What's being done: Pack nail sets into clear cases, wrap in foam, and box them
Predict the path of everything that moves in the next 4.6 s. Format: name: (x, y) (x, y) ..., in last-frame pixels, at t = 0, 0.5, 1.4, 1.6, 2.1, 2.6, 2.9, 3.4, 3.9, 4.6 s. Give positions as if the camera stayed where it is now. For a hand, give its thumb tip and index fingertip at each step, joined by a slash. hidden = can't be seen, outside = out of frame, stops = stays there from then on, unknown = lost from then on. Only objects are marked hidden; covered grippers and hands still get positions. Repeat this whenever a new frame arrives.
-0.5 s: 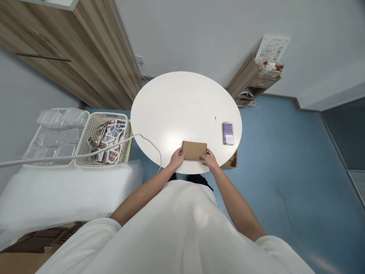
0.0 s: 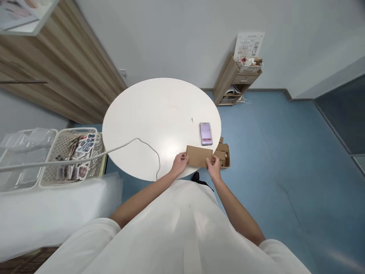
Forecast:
small brown cardboard box: (199, 157) (244, 156) hidden hidden hidden hidden hidden hidden hidden hidden
nail set on white card: hidden hidden hidden hidden hidden hidden (67, 174) (67, 173) (71, 165) (101, 175)
left hand: (187, 157)/(187, 154) (237, 154)/(234, 151) (189, 157)/(186, 153) (157, 168)/(155, 163) (92, 203)/(91, 199) (67, 190)/(67, 187) (73, 174)/(74, 173) (81, 174)/(79, 170) (71, 173)/(69, 168) (96, 175)/(104, 175)

